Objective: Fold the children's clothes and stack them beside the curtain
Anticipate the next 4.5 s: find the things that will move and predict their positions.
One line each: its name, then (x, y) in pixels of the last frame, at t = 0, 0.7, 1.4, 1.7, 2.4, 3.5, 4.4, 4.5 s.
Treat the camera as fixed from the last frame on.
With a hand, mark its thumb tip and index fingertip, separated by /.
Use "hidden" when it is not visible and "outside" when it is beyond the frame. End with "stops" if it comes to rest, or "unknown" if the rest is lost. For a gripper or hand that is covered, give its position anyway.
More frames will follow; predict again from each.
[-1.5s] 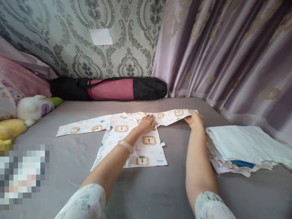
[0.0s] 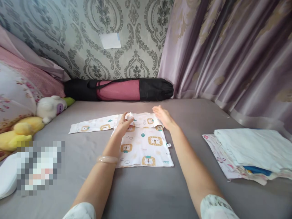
left hand: (134, 117)/(129, 113) (127, 123)/(128, 115) (131, 121)/(130, 115) (131, 123)/(130, 118) (95, 120)/(90, 121) (75, 120)/(79, 117) (119, 101)/(123, 101) (119, 100)/(126, 101)
right hand: (159, 106)/(152, 107) (152, 121)/(154, 115) (146, 118)/(152, 113) (147, 118)/(153, 113) (135, 119)/(139, 113) (113, 123)/(116, 120) (144, 111)/(136, 114) (148, 110)/(139, 114)

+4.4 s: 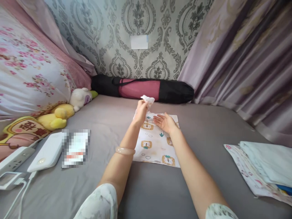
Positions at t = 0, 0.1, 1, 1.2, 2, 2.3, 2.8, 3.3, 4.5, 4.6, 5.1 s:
white lion-print child's shirt: (156, 137) (156, 137) (155, 137) (155, 138) (157, 138) (155, 139) (157, 139) (157, 138) (160, 143) (159, 143) (164, 167)
left hand: (146, 100)/(147, 100) (146, 99)/(150, 100) (138, 120)/(141, 112) (138, 121)/(141, 116) (151, 119)/(150, 114) (150, 118)/(145, 113) (156, 121)/(156, 115) (148, 120)/(146, 114) (127, 159)/(131, 148) (126, 160)/(131, 149) (124, 176)/(125, 171)
right hand: (165, 112)/(156, 114) (170, 112)/(159, 114) (170, 118)/(174, 115) (173, 121)/(171, 118) (154, 123)/(153, 117) (165, 121)/(168, 117) (159, 122)/(157, 116) (167, 122)/(168, 116) (192, 168)/(184, 154) (194, 167)/(185, 155) (215, 198)/(208, 192)

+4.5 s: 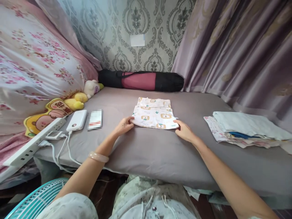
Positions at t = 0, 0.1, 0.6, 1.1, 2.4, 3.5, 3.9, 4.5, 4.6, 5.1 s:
white lion-print child's shirt: (155, 114) (154, 113) (156, 120) (156, 114) (155, 114) (155, 115) (156, 109) (156, 114) stops
left hand: (132, 124)/(135, 119) (131, 125)/(134, 119) (131, 125)/(132, 125) (137, 104)/(138, 105) (154, 113)/(152, 107) (143, 107)/(145, 106) (143, 98)/(144, 98) (138, 120)/(143, 121) (140, 120)/(143, 121) (154, 114)/(153, 109)
right hand: (177, 129)/(172, 121) (178, 127)/(173, 122) (186, 133)/(183, 133) (177, 108)/(176, 109) (157, 113)/(156, 108) (166, 109)/(165, 108) (170, 102)/(169, 101) (177, 124)/(169, 124) (177, 123)/(169, 123) (156, 116)/(155, 110)

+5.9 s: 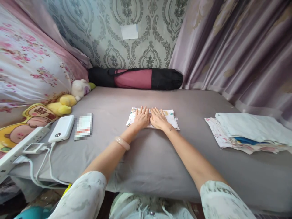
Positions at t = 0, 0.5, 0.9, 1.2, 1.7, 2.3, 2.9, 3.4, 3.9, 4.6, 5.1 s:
left hand: (150, 116)/(148, 109) (150, 117)/(149, 112) (149, 116)/(145, 112) (144, 115)/(140, 111) (138, 115)/(137, 110) (142, 115)/(140, 111) (147, 117)/(145, 113) (153, 118)/(151, 114) (133, 111)/(135, 108) (127, 112)/(129, 108) (124, 112)/(126, 108)
right hand: (151, 117)/(150, 110) (152, 117)/(151, 112) (154, 117)/(155, 112) (158, 116)/(160, 112) (165, 116)/(167, 112) (163, 115)/(166, 112) (159, 116)/(160, 112) (154, 117)/(155, 112) (145, 114)/(148, 110) (137, 115)/(140, 110) (131, 114)/(134, 109)

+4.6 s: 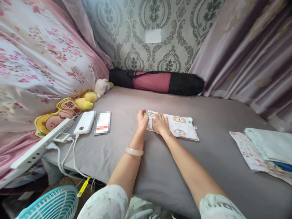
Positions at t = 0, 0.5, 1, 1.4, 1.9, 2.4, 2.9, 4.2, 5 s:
left hand: (144, 114)/(145, 110) (141, 114)/(142, 110) (144, 114)/(146, 110) (154, 119)/(157, 116) (155, 120)/(156, 119) (156, 120)/(157, 119) (149, 130)/(150, 130) (154, 112)/(151, 112) (162, 123)/(163, 117)
right hand: (153, 119)/(156, 114) (147, 117)/(150, 113) (152, 115)/(153, 110) (162, 120)/(164, 116) (168, 123)/(171, 118) (181, 124)/(182, 119) (196, 141)/(188, 138) (200, 121)/(199, 123) (177, 125)/(176, 118)

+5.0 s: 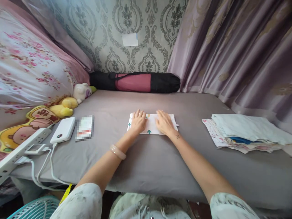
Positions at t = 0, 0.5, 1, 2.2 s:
left hand: (145, 119)/(146, 114) (145, 121)/(143, 115) (139, 121)/(137, 115) (137, 124)/(134, 118)
right hand: (158, 119)/(157, 113) (153, 123)/(154, 117) (164, 120)/(166, 115) (152, 120)/(155, 115)

